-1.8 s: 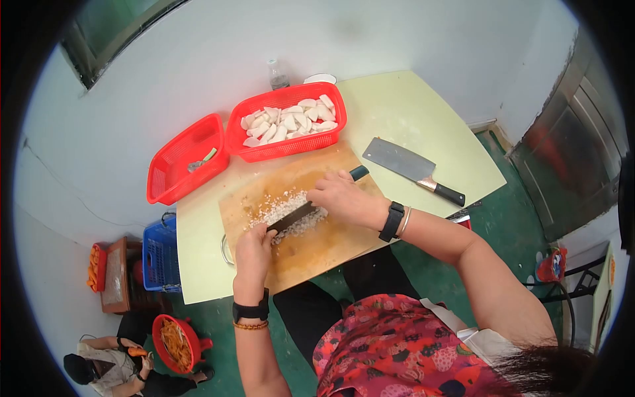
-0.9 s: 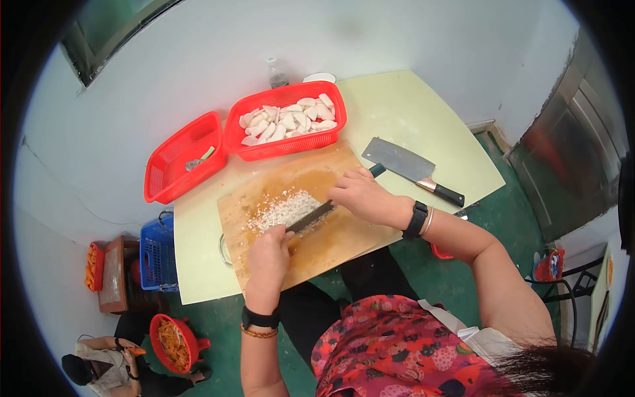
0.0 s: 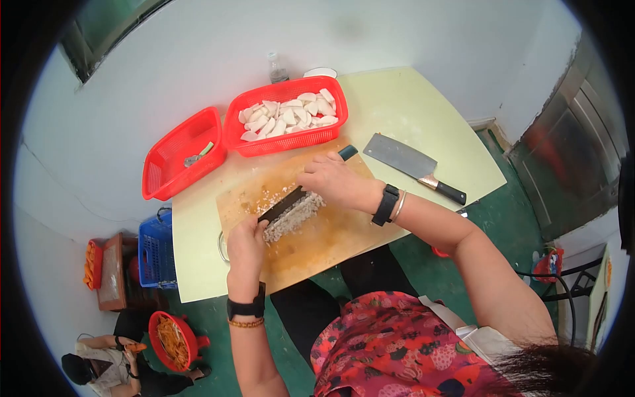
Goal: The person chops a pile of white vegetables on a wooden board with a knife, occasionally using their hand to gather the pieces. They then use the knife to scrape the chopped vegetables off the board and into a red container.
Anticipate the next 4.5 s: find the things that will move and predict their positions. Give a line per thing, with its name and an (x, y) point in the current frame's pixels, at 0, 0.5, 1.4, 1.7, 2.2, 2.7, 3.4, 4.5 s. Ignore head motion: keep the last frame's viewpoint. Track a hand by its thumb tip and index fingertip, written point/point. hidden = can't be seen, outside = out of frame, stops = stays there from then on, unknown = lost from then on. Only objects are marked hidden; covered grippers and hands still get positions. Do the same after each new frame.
black knife with green handle: (296, 196) (295, 193) (294, 193) (292, 192) (289, 192) (284, 187) (280, 187) (291, 198)
left hand: (265, 222)/(257, 230) (264, 220)/(256, 227) (263, 215)/(255, 221) (262, 216)/(254, 221) (259, 214)/(251, 220) (254, 211)/(247, 216) (249, 210)/(244, 213) (260, 225)/(253, 230)
right hand: (311, 189)/(307, 186) (312, 186)/(307, 185) (309, 183)/(304, 181) (307, 184)/(304, 183) (303, 181)/(300, 181) (299, 181)/(297, 180) (293, 177)/(289, 176) (308, 190)/(300, 189)

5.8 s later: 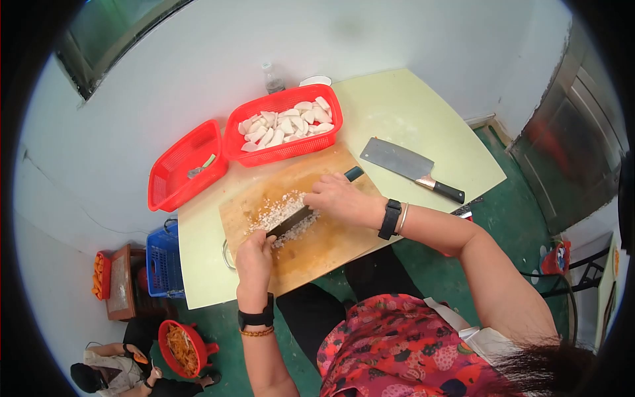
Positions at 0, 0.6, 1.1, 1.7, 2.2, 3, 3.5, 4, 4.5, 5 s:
black knife with green handle: (302, 212) (293, 204) (292, 203) (288, 204) (285, 205) (287, 199) (283, 196) (281, 197) (281, 196) (279, 191)
left hand: (271, 237)/(265, 242) (265, 231)/(258, 236) (262, 228)/(256, 234) (261, 225)/(255, 226) (135, 270)/(139, 260) (261, 222)/(247, 206) (250, 222)/(248, 220) (248, 221)/(246, 220) (248, 215)/(246, 215) (247, 211)/(244, 210)
right hand: (319, 204)/(314, 203) (310, 199)/(303, 196) (309, 196)/(301, 194) (304, 193)/(300, 193) (305, 195)/(302, 194) (306, 190)/(302, 190) (301, 189)/(295, 189) (294, 189)/(291, 187) (295, 189)/(293, 187) (293, 182)/(290, 183)

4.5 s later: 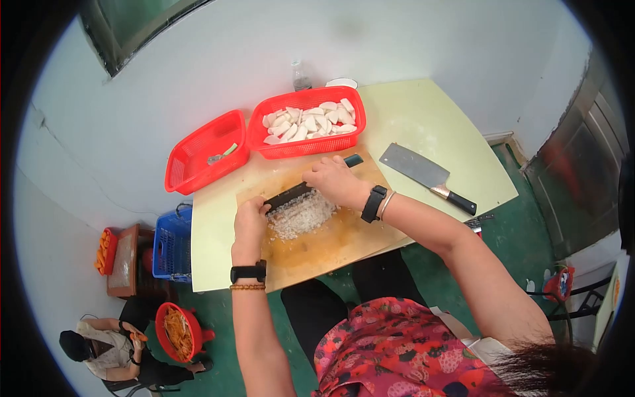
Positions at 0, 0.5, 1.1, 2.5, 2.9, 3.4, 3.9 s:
black knife with green handle: (300, 190) (299, 184) (298, 186) (308, 200) (310, 201) (312, 203) (315, 206)
left hand: (265, 205)/(263, 204) (264, 201)/(262, 199) (266, 201)/(264, 196) (271, 217)/(268, 217) (272, 219)/(267, 221) (275, 224)/(272, 224) (275, 226)/(273, 224)
right hand: (314, 184)/(312, 182) (313, 177)/(310, 177) (315, 178)/(311, 177) (326, 192)/(322, 192) (326, 198)/(322, 195) (330, 201)/(324, 198) (333, 201)/(325, 199)

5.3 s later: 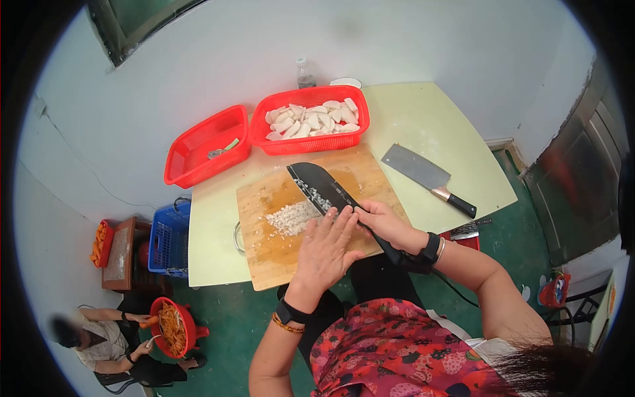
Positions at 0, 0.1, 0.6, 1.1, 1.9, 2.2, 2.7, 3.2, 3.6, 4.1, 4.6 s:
black knife with green handle: (337, 198) (336, 198) (346, 217) (380, 214) (328, 222) (320, 218) (266, 261) (309, 232) (314, 226) (307, 216) (306, 222)
pile of chopped white vegetables: (294, 217) (294, 217) (294, 217) (309, 213) (299, 215) stops
left hand: (363, 254)/(350, 215) (363, 254)/(351, 215) (336, 231)/(313, 197) (290, 225)/(288, 212) (271, 242)/(268, 234) (260, 247)/(252, 236) (225, 271)/(221, 257) (229, 266)/(226, 254) (233, 262)/(231, 251) (240, 255)/(240, 246) (243, 253)/(243, 245)
right hand: (354, 210)/(349, 216) (354, 210)/(349, 217) (361, 224)/(359, 232) (391, 224)/(386, 226) (338, 237)/(340, 234) (332, 239)/(329, 226) (275, 269)/(267, 259) (316, 243)/(312, 226) (323, 237)/(317, 217) (319, 231)/(315, 222) (314, 232)/(315, 229)

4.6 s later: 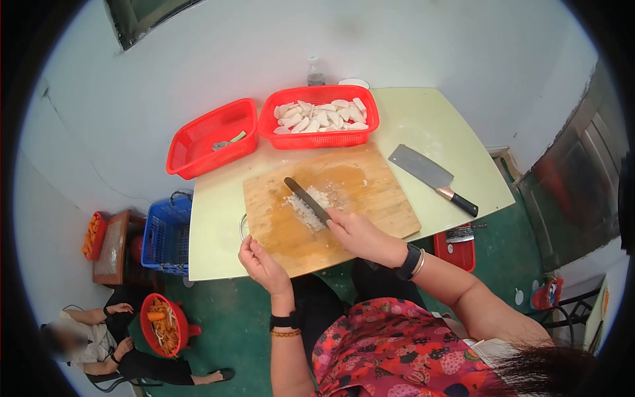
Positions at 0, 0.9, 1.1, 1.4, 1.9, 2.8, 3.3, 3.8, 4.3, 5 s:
black knife with green handle: (320, 213) (320, 209) (322, 207) (323, 206) (329, 198) (336, 198) (368, 193) (323, 207) (320, 204) (315, 213)
right hand: (329, 223)/(329, 221) (329, 220)/(325, 212) (331, 217)/(326, 206) (333, 216)/(329, 209) (339, 208)/(336, 207) (346, 207)/(339, 201) (375, 204)/(372, 198) (335, 217)/(332, 213) (332, 219)/(327, 212) (326, 223)/(326, 219)

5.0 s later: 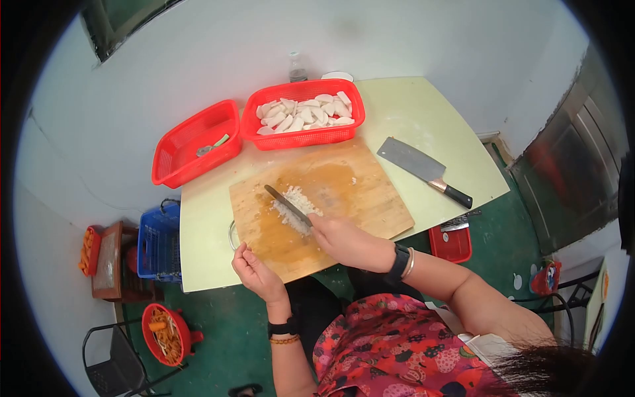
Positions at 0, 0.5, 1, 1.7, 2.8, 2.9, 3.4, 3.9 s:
black knife with green handle: (303, 217) (301, 210) (308, 209) (316, 203) (304, 208) (305, 210) (298, 208) (299, 214)
right hand: (314, 228)/(315, 223) (315, 228)/(315, 222) (321, 222)/(316, 214) (328, 215)/(325, 209) (318, 223)/(314, 212) (318, 223)/(315, 212) (313, 224)/(312, 217) (312, 224)/(311, 218)

